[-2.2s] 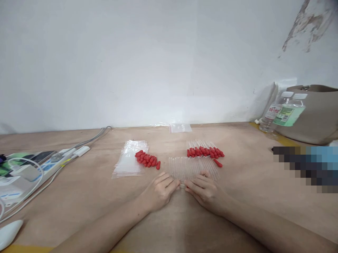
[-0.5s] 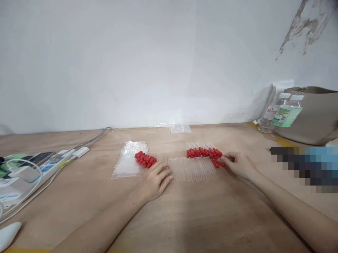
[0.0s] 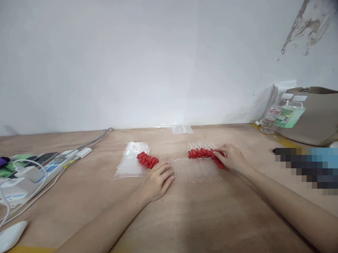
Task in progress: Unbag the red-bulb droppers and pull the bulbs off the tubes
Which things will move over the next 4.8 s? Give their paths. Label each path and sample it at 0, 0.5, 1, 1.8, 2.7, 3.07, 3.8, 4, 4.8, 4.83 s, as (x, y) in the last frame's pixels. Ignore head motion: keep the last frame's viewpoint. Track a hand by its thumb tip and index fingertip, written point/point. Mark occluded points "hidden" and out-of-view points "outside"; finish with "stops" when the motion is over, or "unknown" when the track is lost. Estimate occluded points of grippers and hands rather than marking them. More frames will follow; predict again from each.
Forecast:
red rubber bulb: (220, 153) (200, 163) (192, 175) (208, 170) (223, 161) (222, 163) stops
clear dropper tube: (213, 147) (185, 168) (180, 176) (171, 169) (168, 169) (168, 169) hidden hidden hidden hidden
red rubber bulb: hidden hidden hidden hidden hidden hidden (221, 152) (221, 152) (191, 177) (191, 178)
clear dropper tube: hidden hidden hidden hidden hidden hidden (214, 146) (215, 146) (180, 176) (179, 176)
left hand: (172, 178)/(175, 173) (172, 176)/(178, 163) (178, 177)/(183, 173) (164, 174)/(170, 168) (172, 175)/(172, 171) (170, 174)/(172, 172) (170, 174)/(173, 169) (171, 174)/(173, 169) (175, 178)/(182, 170) (175, 179)/(182, 172)
right hand: (215, 152)/(214, 152) (207, 159)/(203, 160) (192, 178)/(190, 173) (209, 170)/(204, 166) (223, 163)/(223, 161) (219, 162)/(220, 162) (218, 152)/(218, 151) (218, 152)/(217, 152) (200, 175)/(196, 176) (199, 178)/(194, 179)

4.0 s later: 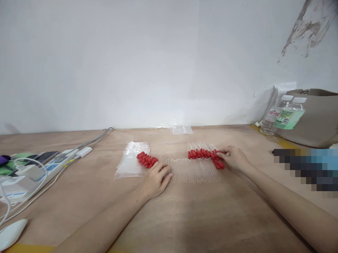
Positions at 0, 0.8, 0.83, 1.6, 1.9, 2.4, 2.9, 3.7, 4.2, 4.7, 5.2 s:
red rubber bulb: (221, 153) (191, 177) (190, 179) (191, 189) (193, 191) (205, 181) (231, 152) (226, 163) (226, 166) stops
clear dropper tube: (214, 147) (179, 176) (179, 176) (181, 187) (182, 190) (174, 179) (163, 164) (166, 170) hidden hidden hidden
red rubber bulb: hidden hidden hidden hidden hidden hidden hidden (220, 154) (221, 154) (221, 149) (189, 181)
clear dropper tube: hidden hidden hidden hidden hidden hidden hidden hidden (215, 147) (215, 142) (178, 180)
left hand: (170, 174)/(173, 169) (174, 178)/(181, 170) (175, 179)/(182, 172) (180, 186)/(180, 187) (179, 189)/(178, 191) (168, 180)/(172, 179) (161, 168)/(165, 166) (169, 176)/(170, 172) (169, 175)/(171, 170) (169, 175)/(172, 169) (178, 183)/(182, 177)
right hand: (218, 153)/(216, 153) (200, 176)/(195, 176) (199, 178)/(194, 179) (191, 187)/(190, 187) (195, 190)/(190, 188) (206, 180)/(202, 177) (232, 154)/(230, 150) (224, 161)/(225, 163) (221, 153)/(223, 155) (223, 149)/(222, 151) (195, 182)/(193, 182)

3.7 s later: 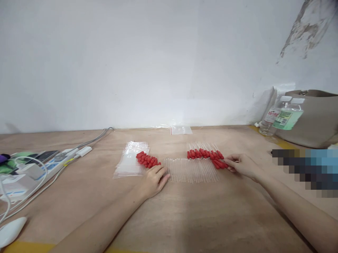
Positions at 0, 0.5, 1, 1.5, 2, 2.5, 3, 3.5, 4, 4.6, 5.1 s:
red rubber bulb: (219, 154) (220, 154) (220, 149) (187, 180) (187, 181) (189, 185) (201, 180) (230, 149) (223, 158) (225, 162) hidden
clear dropper tube: hidden (214, 147) (214, 142) (177, 180) (177, 181) (179, 184) (172, 179) (162, 163) (164, 169) (164, 170) hidden
left hand: (168, 176)/(169, 171) (167, 175)/(170, 170) (168, 174)/(171, 168) (177, 182)/(180, 176) (179, 184)/(181, 182) (180, 185)/(178, 185) (170, 180)/(170, 180) (159, 167)/(163, 166) (165, 174)/(167, 171) (165, 172)/(168, 167) (169, 184)/(166, 175)
right hand: (222, 161)/(224, 163) (220, 153)/(222, 155) (221, 149)/(221, 151) (194, 182)/(191, 182) (186, 183)/(183, 181) (189, 186)/(186, 185) (205, 184)/(198, 179) (228, 152)/(227, 148) (226, 158)/(228, 159) (227, 157)/(228, 161) (220, 154)/(224, 160)

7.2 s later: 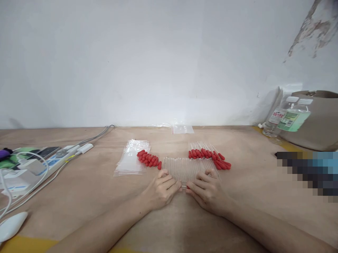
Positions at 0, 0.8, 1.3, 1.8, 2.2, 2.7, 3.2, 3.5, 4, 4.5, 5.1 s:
red rubber bulb: (190, 188) (195, 189) (234, 148) (230, 154) (229, 162) (229, 163) (229, 164) hidden hidden hidden hidden
clear dropper tube: (181, 186) (183, 188) (163, 163) (164, 168) (164, 169) hidden hidden hidden hidden hidden hidden
red rubber bulb: hidden hidden hidden hidden hidden hidden hidden (219, 154) (214, 147) (189, 182) (190, 187)
clear dropper tube: hidden hidden hidden hidden hidden hidden hidden (213, 148) (207, 136) (179, 181) (180, 187)
left hand: (180, 187)/(179, 187) (178, 187)/(176, 189) (160, 167)/(166, 161) (168, 175)/(169, 170) (169, 176)/(170, 170) (168, 175)/(170, 170) (169, 175)/(171, 170) (168, 175)/(170, 170) (168, 174)/(171, 161) (179, 183)/(184, 178) (180, 187)/(179, 187)
right hand: (188, 188)/(189, 188) (201, 194)/(192, 189) (229, 150)/(230, 149) (229, 156)/(232, 156) (228, 160)/(230, 162) (225, 158)/(227, 160) (221, 155)/(228, 159) (215, 154)/(224, 158) (211, 148)/(213, 151) (190, 182)/(185, 180) (191, 187)/(189, 186)

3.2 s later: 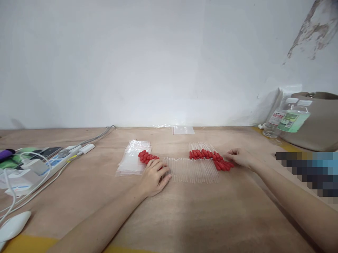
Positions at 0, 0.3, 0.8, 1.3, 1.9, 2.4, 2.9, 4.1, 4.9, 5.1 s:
red rubber bulb: hidden (220, 154) (214, 147) (190, 182) (191, 187) (215, 163) (230, 155) hidden hidden hidden
clear dropper tube: hidden (213, 148) (207, 137) (180, 181) (181, 187) (170, 170) (164, 164) hidden hidden hidden
red rubber bulb: hidden hidden hidden hidden hidden hidden (216, 156) (217, 154) (202, 171) (194, 183)
clear dropper tube: hidden hidden hidden hidden hidden hidden hidden (211, 148) (188, 166) (183, 182)
left hand: (170, 175)/(172, 171) (169, 175)/(171, 170) (169, 174)/(172, 161) (180, 183)/(185, 178) (181, 187)/(180, 187) (166, 174)/(169, 171) (161, 167)/(165, 166) (171, 174)/(172, 168) (173, 175)/(177, 163) (178, 181)/(186, 176)
right hand: (221, 156)/(228, 160) (215, 154)/(225, 158) (211, 149)/(213, 152) (191, 182)/(186, 180) (192, 187)/(190, 186) (216, 166)/(212, 161) (225, 155)/(228, 155) (216, 151)/(219, 157) (202, 172)/(200, 166) (195, 185)/(191, 183)

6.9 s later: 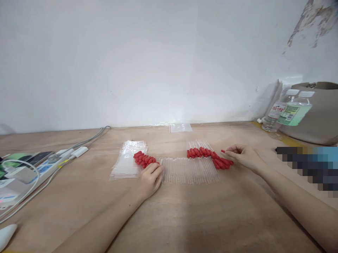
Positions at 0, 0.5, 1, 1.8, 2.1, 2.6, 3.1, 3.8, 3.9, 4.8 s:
red rubber bulb: (224, 151) (228, 157) (228, 157) (228, 157) (228, 157) (228, 157) (228, 157) hidden hidden hidden
red rubber bulb: hidden (214, 154) (213, 153) (195, 175) (188, 183) (191, 184) (225, 141) (225, 154) hidden hidden
clear dropper tube: hidden hidden (208, 146) (183, 173) (179, 182) (181, 184) (164, 161) (160, 171) hidden hidden
clear dropper with red bulb: hidden hidden hidden hidden hidden hidden (211, 153) (211, 153) (211, 153) (201, 158)
left hand: (162, 172)/(166, 170) (168, 182)/(170, 171) (167, 178)/(170, 172) (177, 180)/(182, 169) (180, 184)/(183, 180) (175, 182)/(174, 183) (160, 168)/(166, 161) (170, 183)/(173, 172) (169, 184)/(174, 174) (171, 174)/(178, 163)
right hand: (224, 151)/(226, 153) (225, 150)/(227, 155) (211, 150)/(218, 153) (195, 176)/(192, 176) (187, 183)/(187, 185) (194, 183)/(192, 185) (226, 145)/(221, 141) (222, 152)/(225, 154) (215, 152)/(219, 155) (202, 160)/(203, 162)

